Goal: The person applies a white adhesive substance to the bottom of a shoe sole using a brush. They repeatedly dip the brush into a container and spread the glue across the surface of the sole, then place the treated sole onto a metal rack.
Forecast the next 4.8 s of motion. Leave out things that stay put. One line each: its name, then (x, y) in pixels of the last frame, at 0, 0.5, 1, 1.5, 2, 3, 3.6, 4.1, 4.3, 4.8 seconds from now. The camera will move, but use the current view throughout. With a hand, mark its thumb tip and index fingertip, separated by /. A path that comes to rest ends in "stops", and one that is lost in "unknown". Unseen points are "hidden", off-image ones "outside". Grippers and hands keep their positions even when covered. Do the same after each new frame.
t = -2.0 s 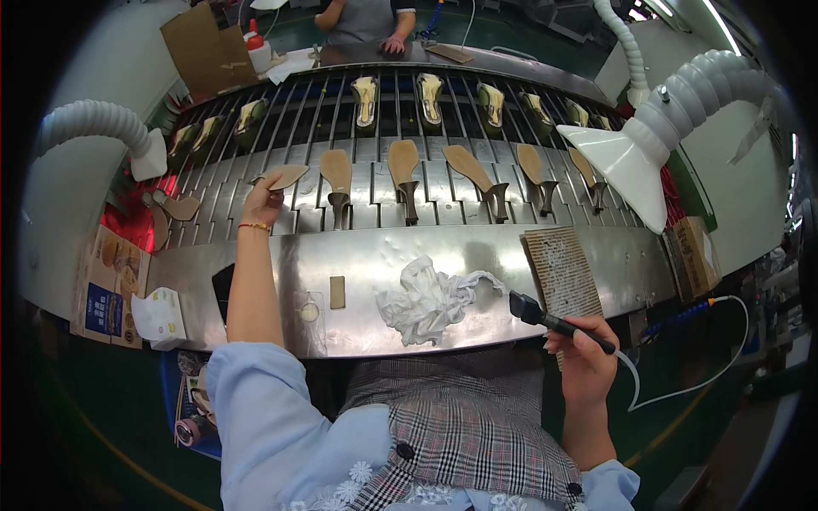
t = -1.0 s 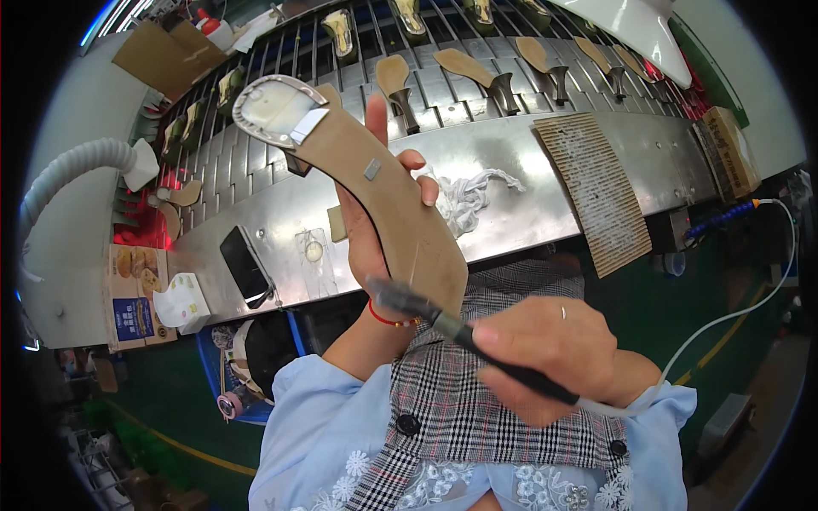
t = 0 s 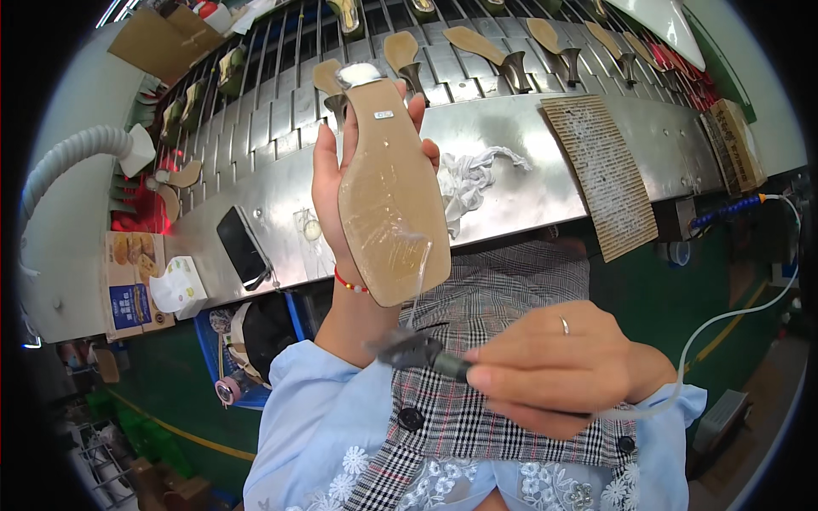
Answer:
black glue brush with feed tube: (458, 368) (475, 362) (522, 345) (581, 267) (629, 242) (535, 281) (550, 285) (567, 294) (579, 277) (605, 249)
tan high-heeled shoe sole: (389, 179) (410, 192) (429, 214) (440, 225) (457, 256) (435, 139) (503, 195) (501, 202) (488, 199) (451, 178)
left hand: (321, 129)/(376, 85) (354, 127)/(436, 98) (355, 127)/(467, 115) (339, 134)/(484, 135) (308, 166)/(479, 173) (484, 247)/(472, 196) (492, 272)/(479, 223) (469, 287)/(472, 226) (448, 274)/(446, 217) (398, 271)/(413, 200)
right hand: (503, 366)/(493, 344) (522, 356)/(507, 333) (572, 344)/(556, 328) (624, 327)/(613, 300) (668, 299)/(667, 264) (564, 332)/(571, 289) (592, 348)/(580, 326) (606, 323)/(602, 302) (608, 314)/(613, 285) (615, 299)/(629, 260)

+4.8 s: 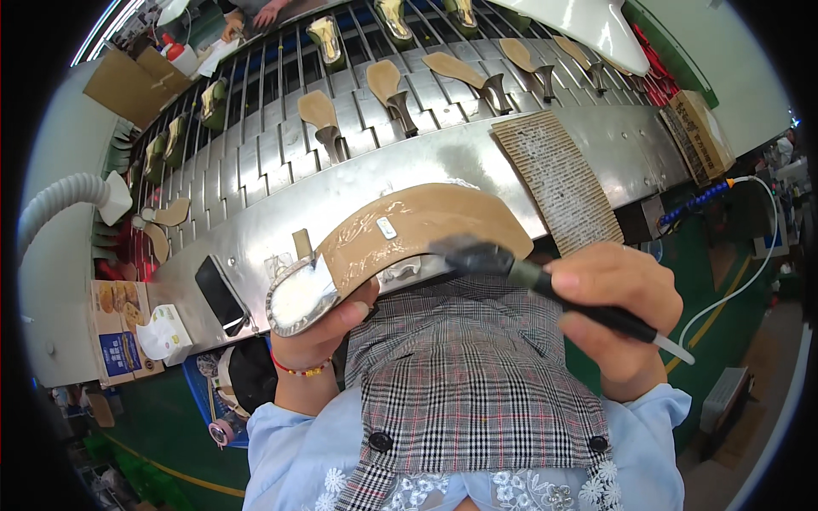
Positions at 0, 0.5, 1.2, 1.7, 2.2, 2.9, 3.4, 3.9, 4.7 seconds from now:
black glue brush with feed tube: (534, 277) (554, 259) (532, 213) (508, 207) (494, 208) (409, 339) (400, 322) (394, 325) (417, 387)
tan high-heeled shoe sole: (390, 230) (269, 138) (262, 144) stops
tan high-heeled shoe sole: (169, 213) (169, 213) (169, 213) (229, 206) (178, 188) (250, 276) (219, 277) (274, 256) (310, 280)
left hand: (353, 317)/(361, 252) (276, 189)/(273, 185) (213, 204)/(191, 207) (207, 206)/(192, 218) (162, 186)/(178, 153) (264, 226)/(291, 150) (218, 223)/(233, 146) (259, 196)/(314, 147) (299, 195)/(389, 175)
right hand: (553, 320)/(554, 286) (587, 300)/(576, 252) (550, 225)/(549, 206) (522, 218)/(522, 199) (536, 196)/(507, 198) (426, 391)/(418, 360) (421, 382)/(411, 350) (438, 366)/(416, 343) (470, 385)/(443, 370)

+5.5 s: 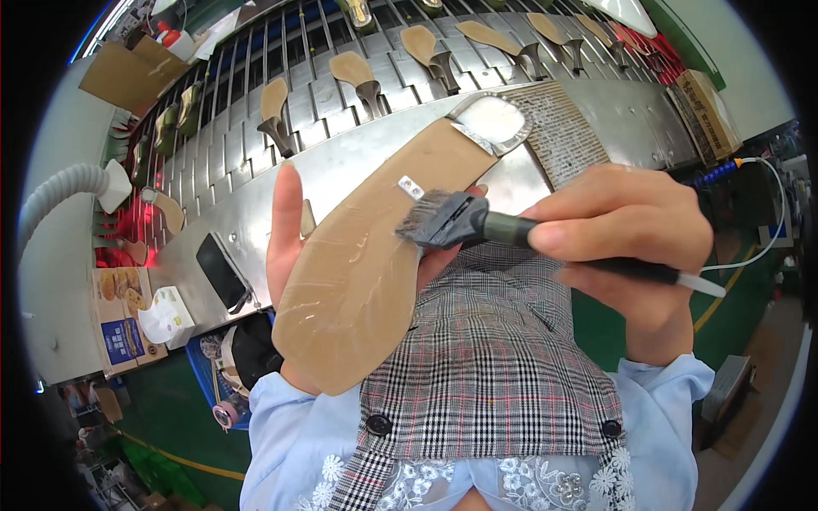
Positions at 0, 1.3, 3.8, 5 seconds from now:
black glue brush with feed tube: (511, 230) (468, 252) (508, 170) (494, 177)
tan high-heeled shoe sole: (383, 236) (362, 168) (217, 146) (208, 148)
tan high-heeled shoe sole: (167, 210) (167, 210) (167, 210) (340, 213)
left hand: (286, 172)/(421, 152) (428, 260)/(428, 206) (232, 172)/(231, 168) (286, 183)/(318, 134)
right hand: (562, 315)/(541, 282) (511, 293)/(508, 251) (534, 173)/(525, 154) (538, 163)/(508, 164)

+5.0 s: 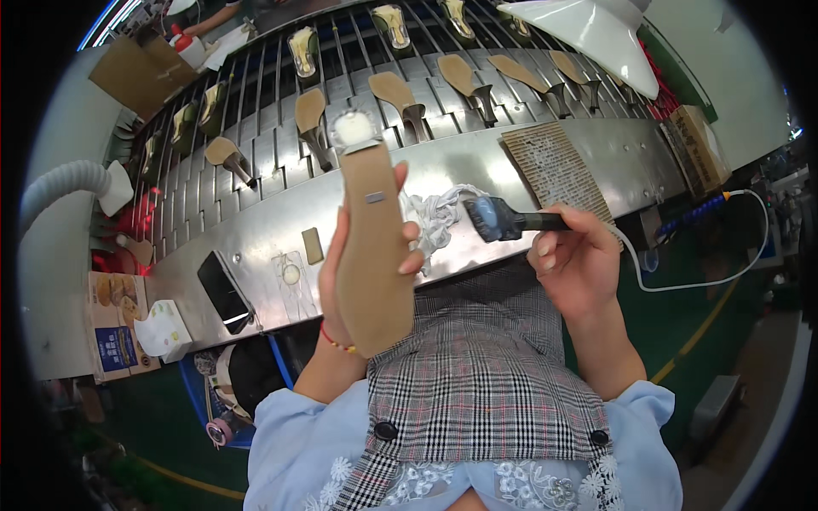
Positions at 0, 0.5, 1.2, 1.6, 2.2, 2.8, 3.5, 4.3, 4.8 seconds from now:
black glue brush with feed tube: (530, 221) (472, 301) (455, 355) (441, 396) (487, 294) (513, 340) (584, 269) (465, 342) (478, 337)
tan high-heeled shoe sole: (374, 243) (375, 225) (363, 227) (377, 229) (395, 253) (395, 268) (403, 313) (412, 212) (440, 257)
left hand: (327, 209)/(361, 161) (336, 226)/(317, 147) (301, 191)/(364, 138) (324, 189)/(386, 150) (332, 193)/(425, 172) (298, 212)/(415, 196) (305, 249)/(426, 262) (439, 290)/(413, 243) (428, 323)/(416, 266)
right hand: (569, 211)/(544, 211) (489, 359)/(497, 328) (484, 373)/(476, 352) (484, 392)/(469, 379) (522, 354)/(506, 339) (563, 355)/(546, 330) (619, 303)/(602, 260) (499, 368)/(490, 337) (531, 377)/(510, 358)

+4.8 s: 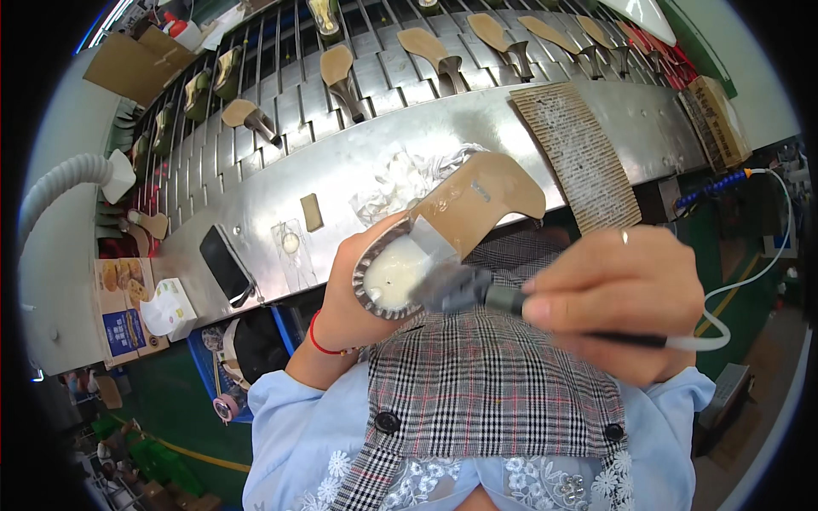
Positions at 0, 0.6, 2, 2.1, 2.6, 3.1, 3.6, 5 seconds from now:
black glue brush with feed tube: (509, 299) (541, 262) (469, 167) (470, 161) (439, 168) (460, 173) (440, 199) (363, 381)
tan high-heeled shoe sole: (460, 211) (423, 217) (198, 158) stops
tan high-heeled shoe sole: (150, 224) (150, 224) (150, 224) (150, 224) (166, 220) (170, 225) (189, 248) (245, 261)
left hand: (447, 287)/(433, 222) (380, 313)/(368, 225) (193, 206)/(184, 209) (183, 216)/(171, 218) (188, 208)/(161, 228) (156, 212)/(159, 213) (197, 220)/(215, 180) (235, 178)/(281, 134)
right hand: (568, 349)/(547, 325) (573, 337)/(572, 294) (483, 175)/(487, 156) (482, 169)/(489, 152) (446, 175)/(453, 158) (498, 167)/(476, 166) (490, 185)/(457, 190) (411, 402)/(382, 390)

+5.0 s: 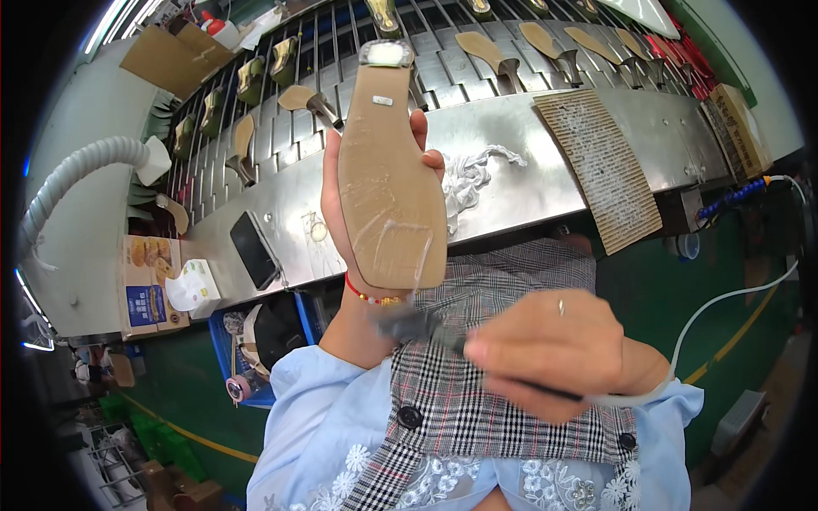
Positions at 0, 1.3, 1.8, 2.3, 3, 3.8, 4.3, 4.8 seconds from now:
black glue brush with feed tube: (455, 341) (540, 244) (563, 229) (604, 225) (505, 244) (437, 334) (442, 317) (436, 283)
tan high-heeled shoe sole: (387, 172) (436, 202) (442, 203) (446, 198) (475, 134) (392, 196) (399, 219) (389, 219)
left hand: (321, 135)/(381, 95) (347, 148)/(482, 146) (320, 176)/(441, 167) (308, 176)/(439, 162) (469, 235)/(433, 138) (431, 224)/(298, 167) (423, 225)/(295, 160) (415, 235)/(310, 150)
right hand: (498, 367)/(484, 344) (586, 297)/(567, 264) (606, 292)/(596, 252) (641, 255)/(637, 208) (533, 286)/(535, 244) (480, 350)/(464, 318) (480, 358)/(453, 329) (471, 357)/(442, 323)

